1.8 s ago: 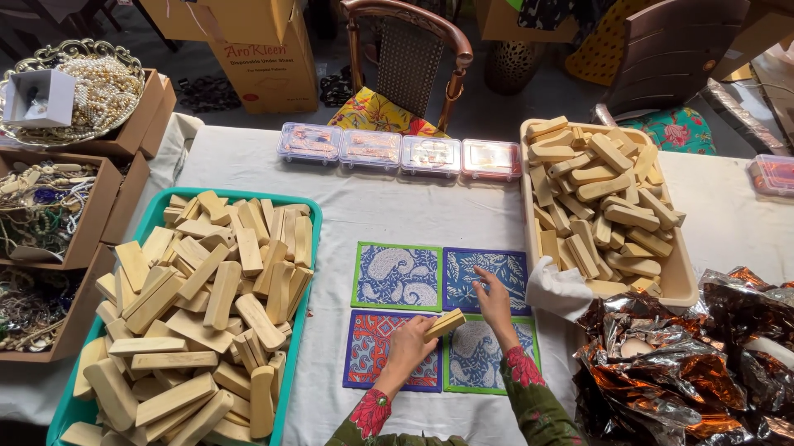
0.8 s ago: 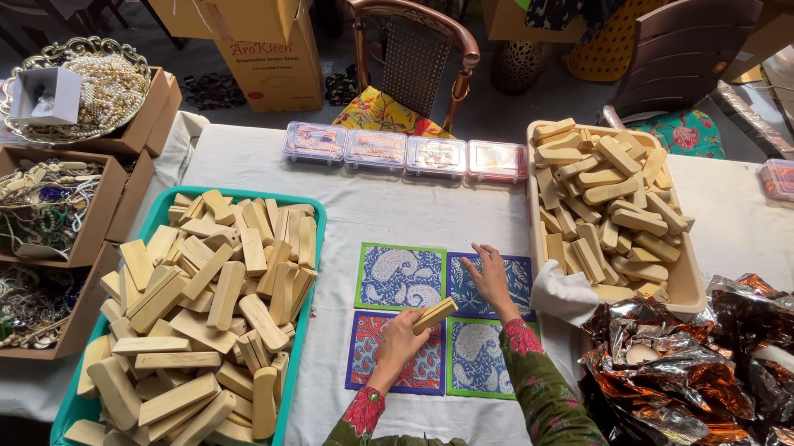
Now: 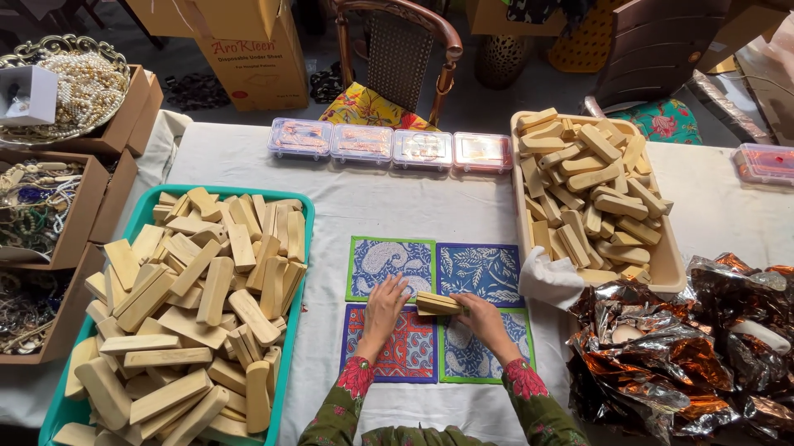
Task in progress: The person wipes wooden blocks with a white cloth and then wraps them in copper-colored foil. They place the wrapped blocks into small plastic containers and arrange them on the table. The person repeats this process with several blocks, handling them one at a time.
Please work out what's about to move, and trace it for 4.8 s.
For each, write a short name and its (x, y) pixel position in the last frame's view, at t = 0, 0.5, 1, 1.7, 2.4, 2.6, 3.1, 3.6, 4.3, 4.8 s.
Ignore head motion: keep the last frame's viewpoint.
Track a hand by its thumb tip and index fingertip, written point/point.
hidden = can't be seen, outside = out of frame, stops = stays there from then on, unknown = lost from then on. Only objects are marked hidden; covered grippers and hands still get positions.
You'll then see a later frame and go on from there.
stack of pale wooden blocks: (438, 304) (446, 302) (446, 300) (441, 302) (445, 303) (445, 304) (443, 306) (441, 310) (441, 313) (455, 310)
left hand: (413, 301)/(410, 284) (407, 301)/(410, 280) (354, 275)/(344, 259) (424, 301)/(418, 273) (432, 312)/(438, 292) (429, 311)/(435, 291) (427, 315)/(430, 295) (427, 321)/(428, 302) (484, 322)/(481, 306) (598, 375)/(592, 362)
right hand: (456, 318)/(449, 294) (461, 315)/(457, 293) (460, 313)/(457, 291) (457, 314)/(453, 292) (457, 311)/(454, 292) (459, 315)/(453, 293) (457, 318)/(450, 294) (456, 320)/(449, 298) (657, 324)/(660, 318) (667, 368)/(668, 358)

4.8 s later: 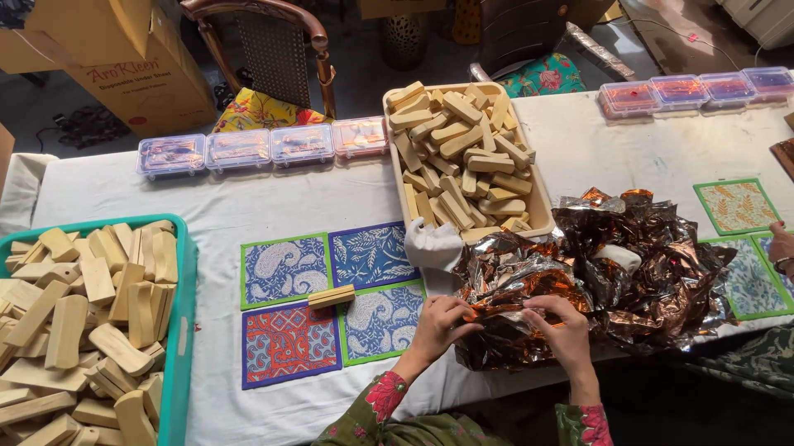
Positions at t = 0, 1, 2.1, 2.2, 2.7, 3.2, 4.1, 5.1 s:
copper-colored foil sheet: (502, 317) (523, 337) (499, 332) (485, 320) (290, 242) (310, 279) (294, 278) (319, 285)
left hand: (475, 327)/(468, 316) (514, 361)/(514, 340) (496, 365)/(493, 361) (457, 328)/(451, 326) (269, 273)/(268, 282) (344, 334)/(342, 313) (317, 310)/(319, 285) (356, 340)/(354, 319)
right hand: (533, 307)/(534, 298) (538, 343)/(539, 338) (505, 325)/(498, 308) (507, 321)/(502, 305) (467, 294)/(477, 274) (357, 288)/(366, 261) (352, 307)/(343, 286) (348, 311)/(349, 290)

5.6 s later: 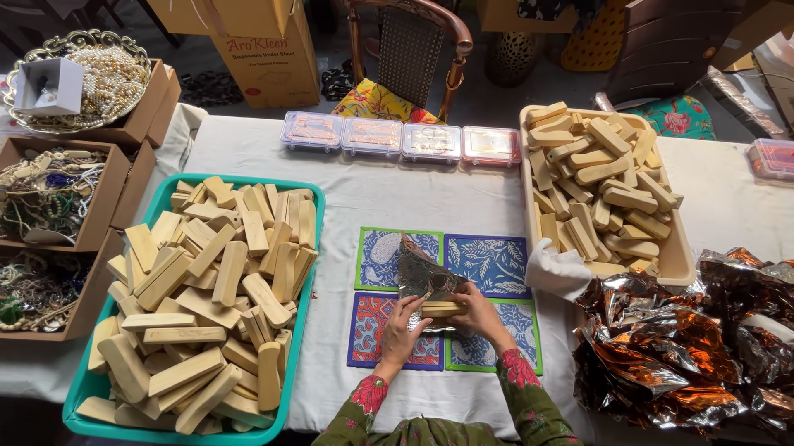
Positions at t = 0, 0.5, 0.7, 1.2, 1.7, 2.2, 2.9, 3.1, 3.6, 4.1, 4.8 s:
copper-colored foil sheet: (426, 280) (428, 280) (429, 276) (429, 279) (429, 278) (431, 276) (436, 269) stops
left hand: (428, 319)/(422, 300) (431, 312)/(432, 294) (430, 309)/(430, 292) (430, 321)/(429, 293) (429, 322)/(428, 293) (438, 336)/(432, 331) (436, 324)/(431, 318) (437, 322)/(434, 313) (429, 321)/(433, 300) (432, 318)/(433, 298) (438, 310)/(440, 291)
right hand: (451, 320)/(447, 298) (447, 321)/(448, 293) (447, 322)/(449, 294) (450, 323)/(448, 294) (451, 323)/(449, 294) (449, 323)/(448, 295) (452, 327)/(449, 295) (451, 326)/(448, 294) (456, 322)/(454, 298) (452, 318)/(454, 300) (457, 303)/(457, 294)

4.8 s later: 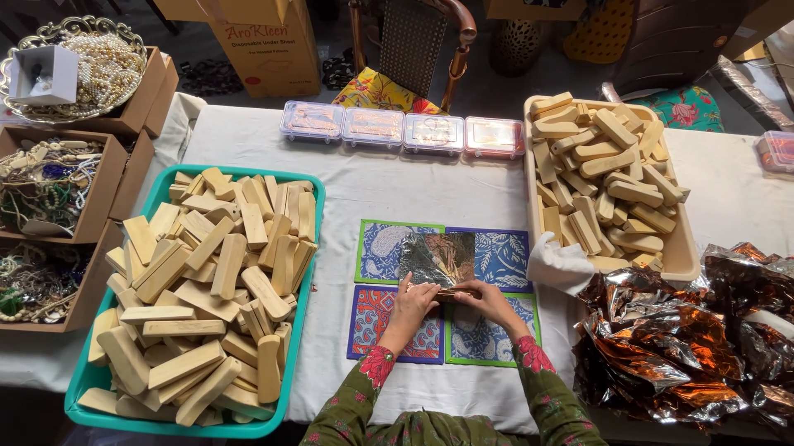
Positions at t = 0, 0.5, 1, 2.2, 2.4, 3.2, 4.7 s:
copper-colored foil sheet: (438, 263) (435, 261) (433, 265) (438, 278) (440, 280) (441, 282) (444, 273)
left hand: (437, 303)/(439, 284) (438, 299)/(436, 282) (432, 301)/(433, 278) (437, 314)/(433, 286) (437, 304)/(430, 286) (438, 301)/(438, 279) (436, 285)/(429, 258)
right hand: (456, 296)/(457, 288) (447, 306)/(449, 283) (448, 303)/(446, 276) (451, 311)/(449, 292) (450, 302)/(454, 288) (447, 289)/(449, 278) (449, 262)/(455, 247)

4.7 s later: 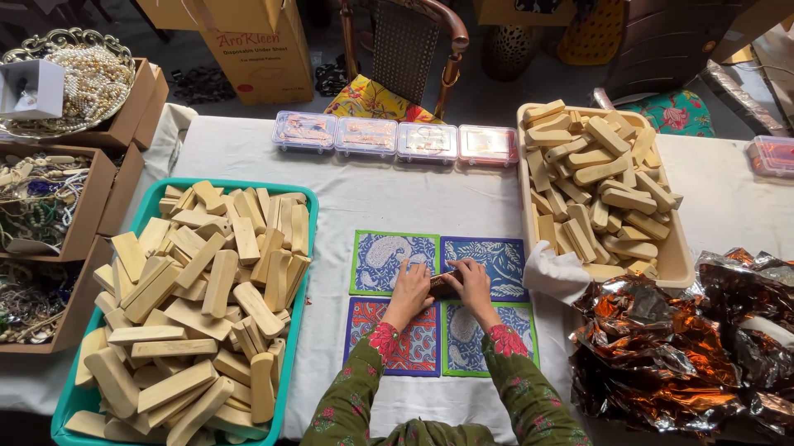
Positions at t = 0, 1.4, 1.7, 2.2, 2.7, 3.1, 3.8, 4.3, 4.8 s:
copper-colored foil sheet: (440, 285) (445, 312) (451, 328) (460, 341) (467, 357) (455, 362) (439, 327) (416, 287) (379, 248)
left hand: (432, 298)/(425, 270) (442, 318)/(450, 320) (437, 335)/(434, 305) (422, 293)/(417, 290) (437, 352)/(447, 335) (433, 372)/(436, 349) (424, 339)/(419, 325) (394, 291)/(394, 295) (362, 250)/(359, 260)
right hand: (445, 275)/(451, 259) (455, 305)/(446, 302) (457, 315)/(446, 317) (457, 325)/(449, 330) (458, 338)/(451, 344) (455, 349)/(439, 335) (458, 335)/(450, 313) (434, 282)/(428, 275) (394, 237)/(397, 238)

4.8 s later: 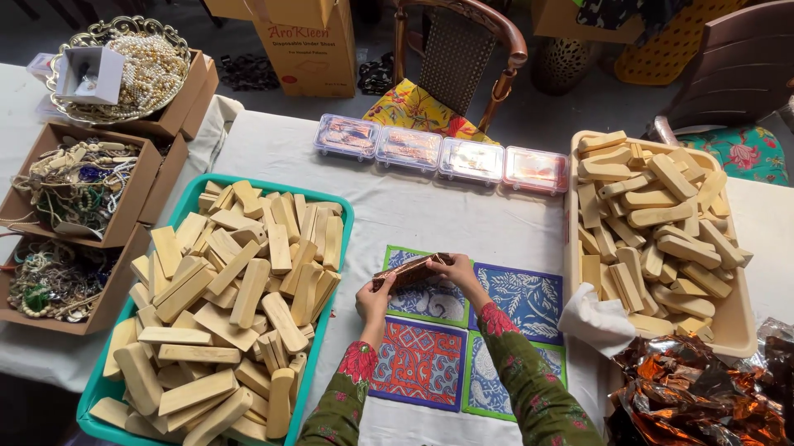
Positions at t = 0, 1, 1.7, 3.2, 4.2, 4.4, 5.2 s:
white cloth: (594, 321) (592, 308) (484, 360) (454, 362) (456, 361) (458, 361) (388, 342)
stack of pale wooden blocks: hidden hidden hidden hidden (595, 277) (593, 274) (455, 338)
left hand: (393, 274)/(388, 282) (379, 332)/(378, 327) (465, 355)/(459, 342) (449, 352)/(447, 358) (448, 351)/(444, 356) (449, 351)/(444, 357) (384, 347)/(386, 341)
right hand: (428, 262)/(430, 263) (554, 302)/(577, 289) (514, 353)/(493, 343) (614, 290)/(635, 276) (581, 285)/(600, 284) (588, 287)/(602, 276) (461, 343)/(465, 326)

